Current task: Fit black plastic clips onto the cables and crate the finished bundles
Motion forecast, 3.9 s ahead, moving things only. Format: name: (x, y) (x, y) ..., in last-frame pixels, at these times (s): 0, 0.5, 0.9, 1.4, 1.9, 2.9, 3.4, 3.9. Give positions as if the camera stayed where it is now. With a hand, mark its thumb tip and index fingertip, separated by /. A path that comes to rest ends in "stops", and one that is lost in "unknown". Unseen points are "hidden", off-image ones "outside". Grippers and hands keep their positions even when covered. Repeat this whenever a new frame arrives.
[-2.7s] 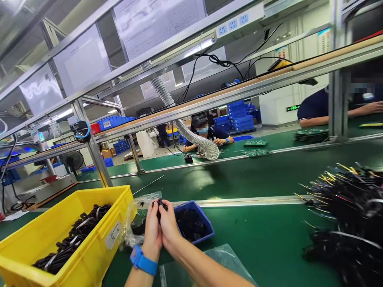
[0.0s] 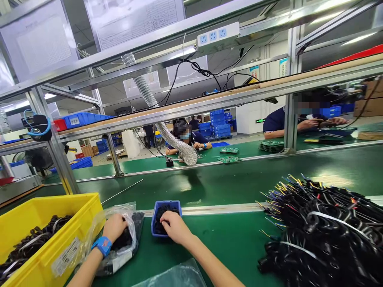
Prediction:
right hand: (159, 221)/(160, 223) (161, 230)/(161, 212) (160, 230)/(162, 213) (172, 202)/(171, 200) (178, 212)/(171, 202) (162, 216)/(162, 202) (160, 223)/(161, 207) (162, 227)/(160, 212)

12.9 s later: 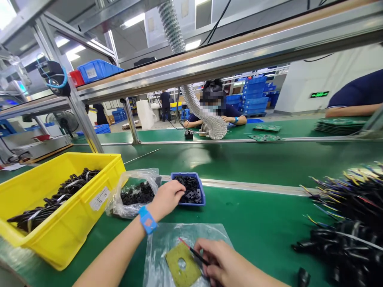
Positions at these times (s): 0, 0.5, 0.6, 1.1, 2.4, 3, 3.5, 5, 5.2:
bundle of black cables with red wire tips: (209, 269) (204, 262) (209, 269) outside outside outside outside hidden hidden
black plastic clip: hidden hidden hidden (169, 232) (180, 230) (195, 247) (196, 246) hidden hidden
left hand: (184, 193)/(187, 194) (187, 200)/(190, 198) (180, 210)/(185, 209) (177, 233)/(177, 233) (183, 233)/(179, 228) (191, 251)/(194, 250) (193, 250)/(195, 247) (180, 206)/(184, 205) (192, 197)/(192, 192)
right hand: (214, 279)/(198, 273) (211, 259)/(199, 261) (211, 259)/(201, 261) (205, 269)/(200, 269) (204, 246)/(204, 247) (203, 251)/(205, 255) (206, 254)/(211, 266) unknown

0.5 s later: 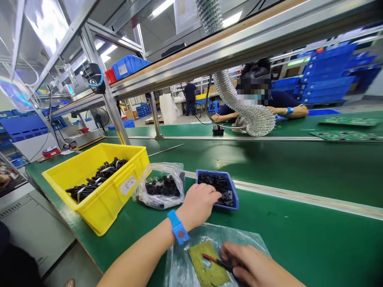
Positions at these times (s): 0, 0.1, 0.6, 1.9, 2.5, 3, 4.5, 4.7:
bundle of black cables with red wire tips: (233, 271) (240, 280) outside outside outside outside hidden hidden
black plastic clip: hidden hidden (193, 229) (206, 230) (223, 252) (225, 252) hidden hidden
left hand: (215, 201)/(219, 200) (207, 210)/(213, 210) (202, 232)/(201, 232) (210, 234)/(205, 228) (218, 255)/(222, 255) (220, 254)/(224, 252) (206, 205)/(211, 206) (221, 198)/(222, 193)
right hand: (243, 271)/(228, 268) (243, 270)/(230, 269) (234, 278)/(229, 277) (235, 254)/(235, 256) (234, 259)/(236, 264) (237, 263)/(244, 278) unknown

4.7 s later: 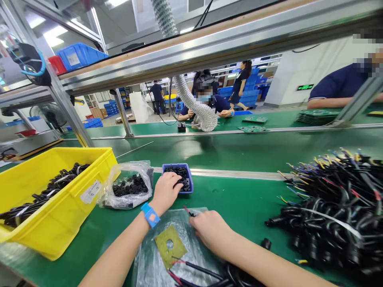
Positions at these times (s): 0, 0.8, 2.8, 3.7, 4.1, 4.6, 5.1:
small blue tray of black clips: (178, 179) (178, 179) (156, 187) stops
clear plastic bag of black clips: (128, 186) (133, 186) (111, 197) stops
bundle of black cables with red wire tips: hidden (197, 251) hidden (210, 260) (208, 260) (201, 260) (200, 262)
black plastic clip: hidden (185, 235) (181, 220) stops
left hand: (181, 185)/(182, 180) (136, 175)/(132, 160) (142, 196)/(145, 181) (162, 194)/(166, 191) (157, 192)/(165, 190) (164, 215)/(172, 216) (162, 216)/(169, 217)

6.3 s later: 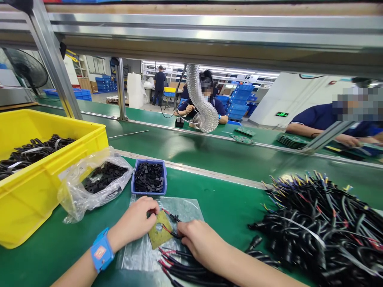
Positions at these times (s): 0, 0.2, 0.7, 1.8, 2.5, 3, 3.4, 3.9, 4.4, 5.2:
bundle of black cables with red wire tips: (203, 271) (205, 272) (212, 270) (213, 268) (217, 270) (210, 272) (211, 277) (207, 271) (205, 265) (206, 266)
black plastic clip: (150, 214) (152, 215) (156, 214) (163, 219) (168, 222) (167, 221) (166, 223) (183, 228) (183, 227) (186, 222)
left hand: (151, 214)/(159, 218) (155, 215)/(162, 219) (161, 217)/(162, 217) (174, 227)/(174, 222) (175, 228)/(175, 229) (176, 229)/(176, 228) (177, 236)/(176, 234) (183, 234)/(184, 229) (182, 234)/(185, 227) (151, 184)/(155, 179)
right hand: (186, 238)/(182, 241) (187, 237)/(183, 240) (189, 235)/(182, 239) (187, 234)/(189, 242) (190, 237)/(194, 253) (189, 238)/(198, 251) (188, 239)/(191, 249) (189, 233)/(190, 243) (188, 233)/(192, 244) (190, 225)/(187, 224)

